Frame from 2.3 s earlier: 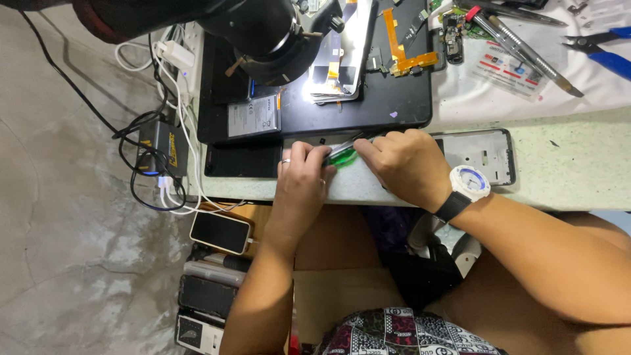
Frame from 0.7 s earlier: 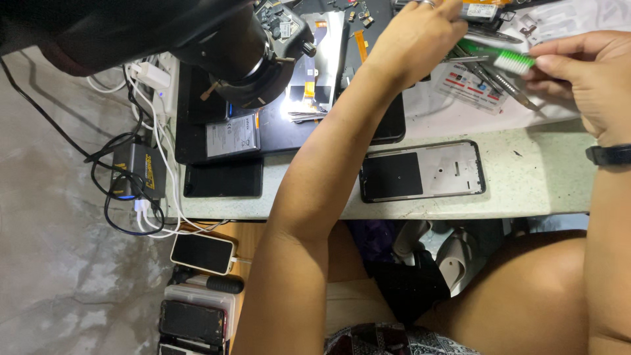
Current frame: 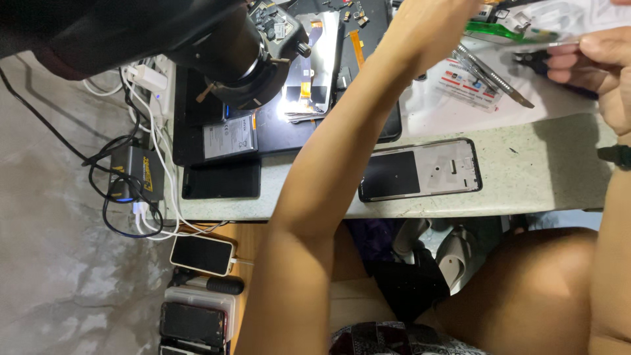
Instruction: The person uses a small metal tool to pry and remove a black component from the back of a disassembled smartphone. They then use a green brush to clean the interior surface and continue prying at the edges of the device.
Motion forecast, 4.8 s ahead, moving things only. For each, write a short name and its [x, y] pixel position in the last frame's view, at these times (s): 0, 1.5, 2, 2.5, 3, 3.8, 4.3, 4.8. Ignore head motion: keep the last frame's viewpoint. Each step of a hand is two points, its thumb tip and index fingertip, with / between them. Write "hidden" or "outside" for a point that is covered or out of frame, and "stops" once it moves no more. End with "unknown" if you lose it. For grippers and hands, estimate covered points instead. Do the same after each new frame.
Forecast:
disassembled smartphone frame: [420, 171] [423, 194] [425, 193] stops
thin metal pry tool: [572, 42] [293, 178] [325, 224] [348, 231] [357, 232] [359, 229] [356, 229] [360, 224]
left hand: [472, 8]/outside [323, 170]/[313, 165] [349, 194]/[344, 191] [359, 209]/[358, 203] [365, 209]/[363, 201] [367, 203]/[363, 198] [366, 203]/[362, 201] [367, 198]/[363, 196]
right hand: [591, 44]/[584, 42] [389, 223]/[374, 179] [390, 219]/[366, 188] [391, 222]/[372, 186] stops

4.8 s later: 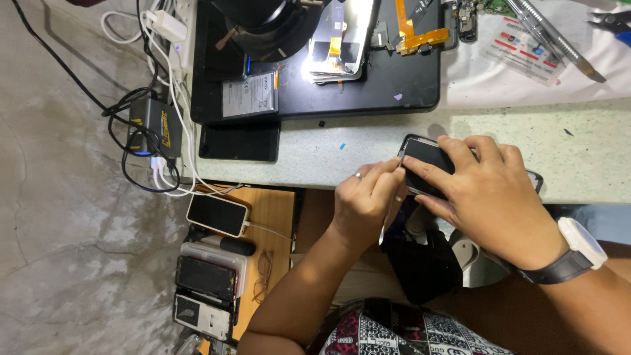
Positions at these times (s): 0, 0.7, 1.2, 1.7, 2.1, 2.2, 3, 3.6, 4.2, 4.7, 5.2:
thin metal pry tool: [389, 202] [389, 207] [395, 197] [393, 192] [395, 185] [393, 189] [384, 184] [393, 184] [392, 191] [390, 207] [380, 204]
left hand: [400, 175]/[397, 172] [403, 178]/[401, 169] [402, 173]/[402, 164] [406, 166]/[403, 160] [407, 163]/[406, 158] [406, 164]/[404, 159] [403, 161]/[400, 158] [410, 163]/[404, 159] [407, 167]/[401, 166] [400, 181]/[395, 186] [396, 181]/[394, 180]
right hand: [422, 201]/[408, 159] [422, 197]/[409, 156] [421, 196]/[413, 157] [423, 199]/[415, 158] [425, 198]/[416, 156] [425, 199]/[416, 157] [427, 202]/[413, 156] [426, 202]/[417, 159] [427, 204]/[412, 158] [442, 215]/[407, 173] [442, 215]/[412, 174]

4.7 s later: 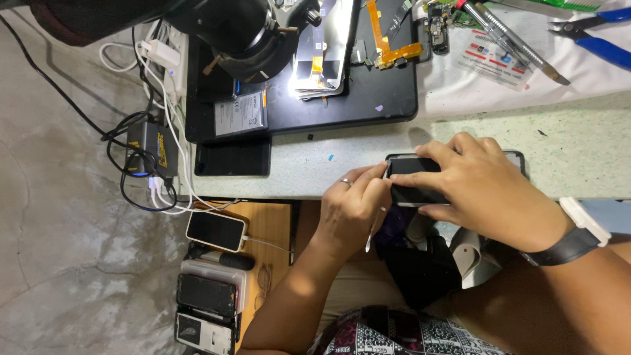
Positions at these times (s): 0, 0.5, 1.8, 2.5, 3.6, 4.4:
disassembled smartphone frame: [455, 178] [456, 178] [458, 180] [459, 167] [449, 160] [449, 171]
thin metal pry tool: [377, 210] [367, 208] [367, 199] [366, 210] [345, 192] [359, 205]
left hand: [384, 185]/[380, 190] [381, 186]/[378, 184] [383, 183]/[376, 181] [384, 186]/[377, 187] [379, 182]/[376, 172] [386, 186]/[389, 174]
right hand: [428, 216]/[391, 178] [428, 216]/[397, 178] [431, 216]/[397, 179] [440, 214]/[397, 189] [443, 208]/[396, 201] [411, 217]/[405, 189]

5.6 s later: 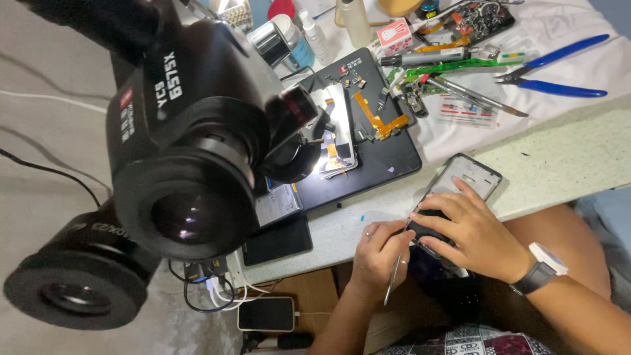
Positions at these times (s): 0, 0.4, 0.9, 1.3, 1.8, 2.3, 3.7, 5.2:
disassembled smartphone frame: [453, 203] [446, 204] [447, 203] [447, 205] [447, 205] [450, 208] [448, 206] [439, 209]
thin metal pry tool: [397, 265] [386, 274] [394, 279] [398, 278] [400, 281] [403, 280] [407, 273] [387, 288]
left hand: [404, 241]/[410, 232] [399, 246]/[396, 241] [400, 258]/[398, 246] [401, 256]/[400, 243] [402, 259]/[401, 246] [405, 255]/[404, 243] [408, 251]/[407, 245] [391, 257]/[388, 252]
right hand: [426, 243]/[415, 217] [422, 240]/[412, 219] [418, 238]/[407, 221] [418, 240]/[407, 221] [418, 241]/[407, 222] [419, 241]/[409, 225] [421, 241]/[415, 226] [423, 250]/[406, 230]

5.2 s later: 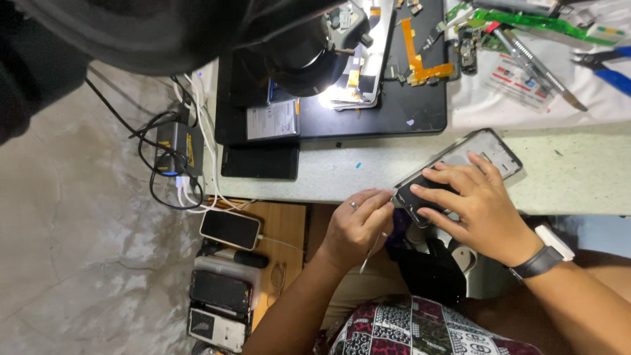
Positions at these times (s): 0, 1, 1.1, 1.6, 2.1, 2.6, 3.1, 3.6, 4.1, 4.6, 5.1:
thin metal pry tool: [377, 238] [383, 238] [384, 239] [392, 235] [391, 230] [392, 231] [391, 232] [388, 231] [392, 226] [388, 227] [407, 210]
left hand: [391, 210]/[390, 204] [394, 216]/[395, 205] [395, 216]/[395, 205] [401, 219]/[401, 209] [400, 212]/[399, 205] [403, 211]/[401, 207] [401, 212]/[403, 204] [401, 212]/[403, 202] [406, 208]/[409, 198] [401, 210]/[406, 199] [426, 191]/[424, 188]
right hand: [424, 213]/[415, 189] [427, 215]/[419, 191] [428, 215]/[420, 191] [426, 216]/[420, 192] [427, 214]/[421, 192] [426, 215]/[421, 192] [427, 216]/[422, 192] [427, 216]/[422, 192] [427, 216]/[422, 194] [434, 211]/[430, 191] [460, 187]/[473, 156]

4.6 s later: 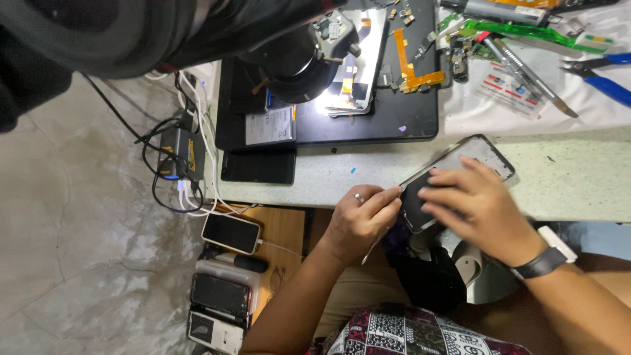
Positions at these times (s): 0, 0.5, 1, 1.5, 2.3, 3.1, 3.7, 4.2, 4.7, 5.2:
thin metal pry tool: [382, 228] [400, 211] [365, 242] [372, 238] [372, 240] [389, 231] [376, 241] stops
left hand: [394, 211]/[399, 200] [418, 193]/[416, 190] [377, 222]/[377, 214] [384, 217]/[384, 211] [385, 217]/[385, 213] [398, 217]/[400, 206] [389, 223]/[388, 218] [391, 224]/[390, 215] [390, 224]/[388, 216] [395, 213]/[390, 209]
right hand: [427, 212]/[422, 193] [452, 189]/[464, 158] stops

